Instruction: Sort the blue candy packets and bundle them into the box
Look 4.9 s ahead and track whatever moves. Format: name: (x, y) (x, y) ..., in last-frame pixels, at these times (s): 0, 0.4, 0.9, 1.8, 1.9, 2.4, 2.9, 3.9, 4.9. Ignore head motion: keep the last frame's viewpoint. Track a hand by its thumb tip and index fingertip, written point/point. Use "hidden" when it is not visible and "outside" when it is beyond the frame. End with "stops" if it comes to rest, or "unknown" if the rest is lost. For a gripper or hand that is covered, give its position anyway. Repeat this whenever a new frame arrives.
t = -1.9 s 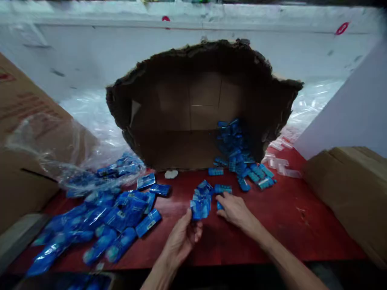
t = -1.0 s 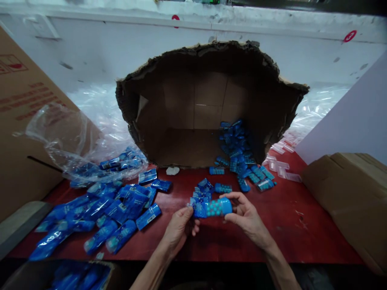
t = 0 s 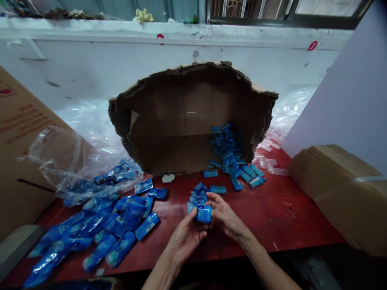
blue wrapper sleeve: (200, 212) (202, 212) (138, 202) (133, 183) stops
teal candy case: (218, 189) (218, 189) (218, 189) (218, 189) (218, 189) (218, 189) (213, 190) (211, 203) (211, 207)
left hand: (199, 208)/(207, 211) (201, 210)/(208, 213) (133, 204)/(155, 196) (192, 209)/(191, 209) (195, 208)/(195, 209) (198, 206)/(198, 213) (192, 208)/(194, 215) stops
right hand: (210, 212)/(208, 195) (211, 215)/(209, 193) (207, 203)/(204, 198) (202, 203)/(200, 207) (201, 204)/(198, 206) (201, 201)/(204, 211) (213, 196)/(210, 184) (216, 202)/(214, 191) (215, 209)/(220, 202)

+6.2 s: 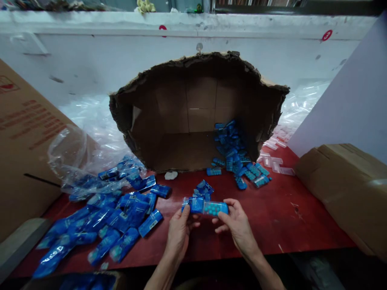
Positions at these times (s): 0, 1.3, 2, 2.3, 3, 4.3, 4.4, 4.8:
teal candy case: (216, 209) (218, 210) (218, 210) (217, 213) (217, 214) (210, 218) (211, 218) (211, 224)
blue wrapper sleeve: (193, 205) (195, 209) (197, 209) (196, 210) (194, 210) (202, 214) (202, 213) (204, 218)
left hand: (190, 206)/(194, 210) (195, 208)/(197, 213) (194, 209)/(198, 215) (194, 209)/(197, 213) (194, 209)/(195, 213) (201, 211)/(211, 216) (202, 213)/(211, 216) (205, 215)/(214, 222)
right hand: (218, 211)/(226, 203) (222, 209)/(226, 203) (219, 213)/(227, 207) (218, 215)/(226, 210) (219, 214)/(226, 210) (212, 221)/(213, 201) (212, 222)/(213, 202) (211, 233)/(209, 202)

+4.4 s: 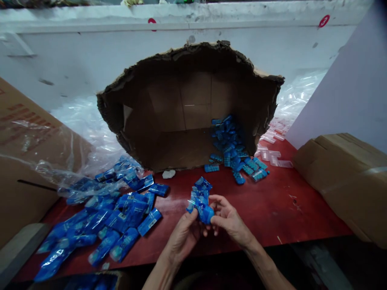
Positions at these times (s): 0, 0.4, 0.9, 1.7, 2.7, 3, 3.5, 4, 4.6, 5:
teal candy case: (207, 215) (208, 221) (181, 202) hidden hidden hidden hidden hidden hidden hidden
blue wrapper sleeve: (200, 210) (202, 215) (177, 201) (148, 178) stops
teal candy case: (238, 177) (238, 177) (238, 177) (238, 177) (238, 177) (238, 177) (238, 177) (220, 192) (219, 210) (211, 215)
blue wrapper sleeve: hidden hidden hidden (199, 195) (193, 212) (200, 208) (205, 202) (199, 204) (201, 209) (199, 210)
left hand: (199, 210)/(208, 213) (202, 212)/(212, 218) (175, 203)/(185, 205) (196, 205)/(194, 204) (195, 208)/(195, 214) (203, 203)/(202, 208) (202, 202)/(203, 207) (196, 205)/(196, 210) (198, 207)/(200, 212) (200, 207)/(202, 209)
right hand: (210, 219)/(210, 199) (209, 229)/(207, 199) (207, 216)/(203, 202) (206, 201)/(202, 201) (211, 192)/(209, 185) (203, 200)/(204, 207) (221, 185)/(223, 186) (225, 198)/(221, 192) (220, 217)/(213, 209) (211, 221)/(205, 208)

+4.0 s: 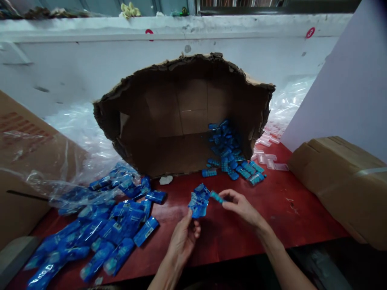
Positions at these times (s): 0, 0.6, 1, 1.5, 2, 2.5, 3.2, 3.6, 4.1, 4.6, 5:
teal candy case: (217, 197) (216, 216) (208, 222) (208, 226) (201, 227) hidden hidden hidden hidden hidden hidden
blue wrapper sleeve: (197, 210) (199, 215) (197, 217) (201, 219) (196, 220) (163, 204) (168, 211) stops
teal candy case: (209, 172) (209, 172) (209, 172) (209, 172) (209, 172) (209, 172) (209, 172) (209, 172) (207, 172) (210, 200) (211, 205)
left hand: (194, 212)/(194, 217) (195, 213)/(197, 219) (197, 214)/(200, 216) (200, 218)/(207, 221) (192, 217)/(201, 216) (180, 214)/(184, 212) (200, 207)/(199, 212) (199, 204)/(203, 206) (191, 207)/(192, 213) (193, 209)/(195, 214) (192, 210)/(193, 216)
right hand: (222, 203)/(219, 197) (218, 224)/(210, 215) (209, 229)/(203, 214) (210, 240)/(202, 201) (205, 233)/(199, 203) (203, 202)/(200, 205) (202, 203)/(202, 209) (200, 197)/(202, 207) (204, 180)/(200, 174) (220, 196)/(216, 188) (221, 208)/(217, 195)

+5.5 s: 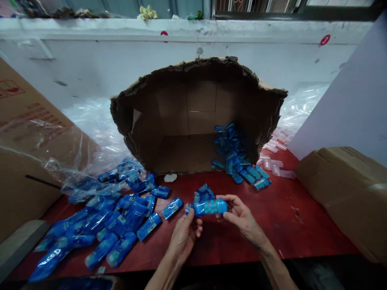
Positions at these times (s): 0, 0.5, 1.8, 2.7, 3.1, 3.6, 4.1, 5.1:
teal candy case: (215, 207) (210, 216) (210, 219) hidden hidden hidden hidden hidden
blue wrapper sleeve: (195, 209) (198, 208) (201, 213) (158, 198) stops
blue wrapper sleeve: hidden hidden hidden (201, 198) (196, 198) (198, 202) (199, 208) (201, 202)
left hand: (195, 209)/(195, 215) (200, 212)/(204, 216) (205, 218)/(212, 214) (185, 210)/(190, 209) (199, 202)/(202, 204) (202, 202)/(203, 203) (202, 208)/(201, 214) (204, 202)/(203, 207)
right hand: (224, 214)/(223, 200) (215, 228)/(218, 214) (211, 223)/(207, 206) (207, 195)/(205, 198) (204, 203)/(200, 197) (204, 197)/(206, 207) (205, 193)/(204, 197) (224, 179)/(223, 172)

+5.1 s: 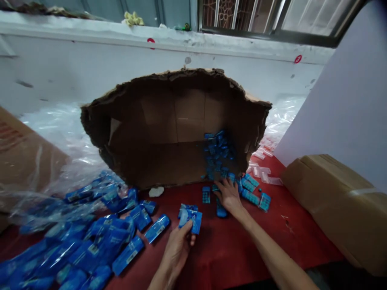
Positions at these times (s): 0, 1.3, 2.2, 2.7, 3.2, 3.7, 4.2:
blue wrapper sleeve: (190, 221) (186, 230) (184, 240) (187, 243) (190, 241) (193, 245) (187, 245)
teal candy case: (206, 195) (205, 194) (206, 235) (202, 249) (200, 251) (201, 258) (196, 257)
left hand: (194, 220)/(192, 226) (181, 233)/(183, 240) (183, 237)/(186, 242) (187, 240)/(193, 244) (192, 240)/(200, 240) (196, 250)/(204, 252) (192, 253)/(202, 258)
right hand: (215, 191)/(214, 183) (203, 194)/(204, 189) (211, 244)/(211, 223) (204, 261)/(204, 241) (202, 264)/(200, 222) (206, 281)/(193, 229) (195, 269)/(189, 233)

